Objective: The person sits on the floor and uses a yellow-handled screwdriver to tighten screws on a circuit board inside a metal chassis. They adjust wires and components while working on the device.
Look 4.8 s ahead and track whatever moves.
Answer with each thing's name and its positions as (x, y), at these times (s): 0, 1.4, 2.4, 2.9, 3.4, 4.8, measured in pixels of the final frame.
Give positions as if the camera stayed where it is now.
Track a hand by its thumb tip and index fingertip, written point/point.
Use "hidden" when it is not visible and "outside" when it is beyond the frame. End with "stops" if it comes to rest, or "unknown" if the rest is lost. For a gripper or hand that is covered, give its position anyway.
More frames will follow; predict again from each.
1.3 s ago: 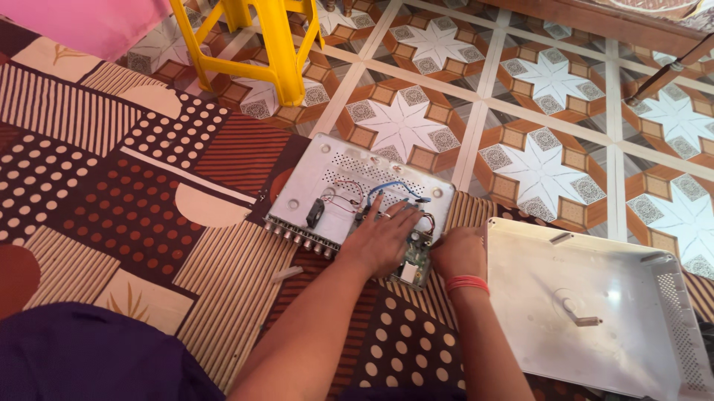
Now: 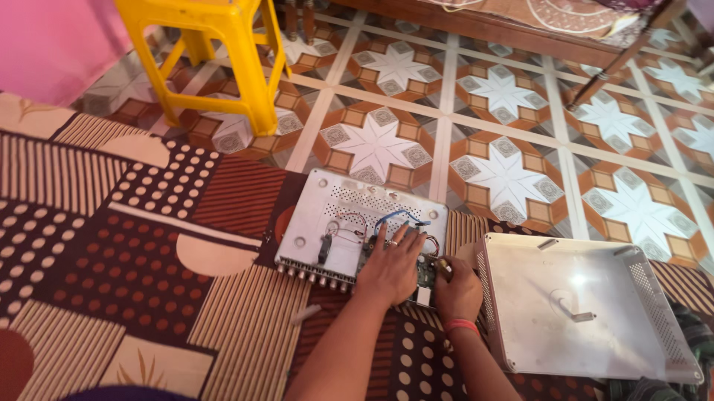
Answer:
yellow-handled screwdriver: (443, 268) (454, 269) (455, 267) (454, 265) (454, 268) (474, 246)
right hand: (439, 264)/(443, 259) (444, 268)/(452, 269) (444, 270)/(454, 277) (444, 268)/(451, 274) (438, 268)/(449, 278) (472, 248)/(481, 239)

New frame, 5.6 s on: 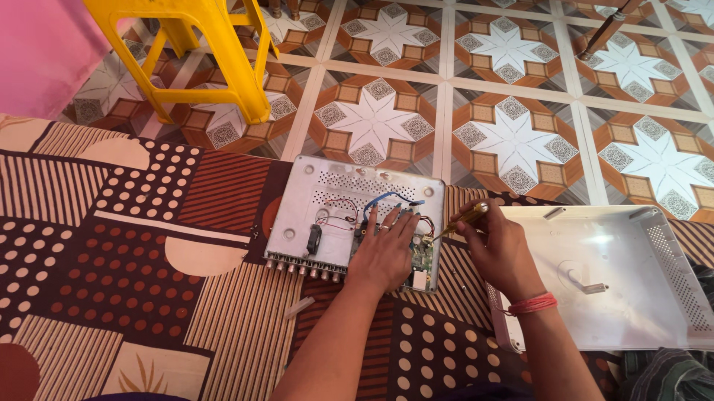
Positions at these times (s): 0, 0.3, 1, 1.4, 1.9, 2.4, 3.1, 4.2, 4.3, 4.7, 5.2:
yellow-handled screwdriver: (462, 221) (458, 221) (456, 221) stops
left hand: (406, 246)/(414, 214) (405, 247)/(414, 214) (404, 247)/(413, 215) (421, 254)/(429, 231) (423, 257)/(422, 241) (423, 256)/(423, 242) (436, 246)/(427, 238) (438, 238)/(437, 231) stops
right hand: (461, 223)/(466, 211) (459, 225)/(463, 212) (457, 226)/(463, 212) (458, 224)/(461, 212) (457, 225)/(462, 212) (445, 226)/(451, 216) (439, 222)/(462, 204) (464, 207)/(465, 193) (463, 205)/(466, 193) (454, 204)/(454, 189) (459, 206)/(470, 195)

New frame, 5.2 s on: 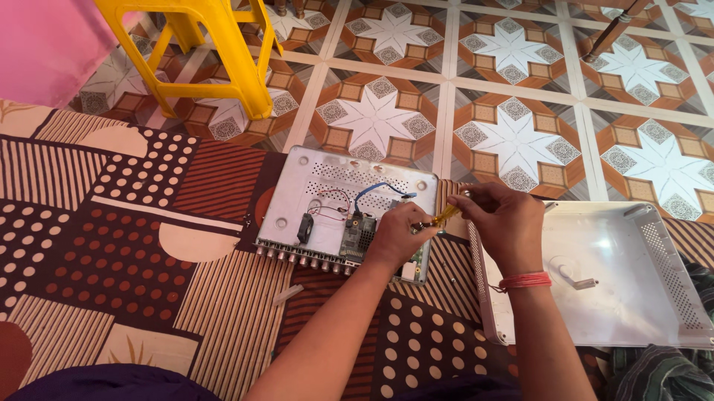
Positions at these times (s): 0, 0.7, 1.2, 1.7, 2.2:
right hand: (453, 198)/(465, 189) (458, 194)/(453, 178) (451, 199)/(464, 200) (446, 206)/(458, 198) (457, 205)/(454, 186)

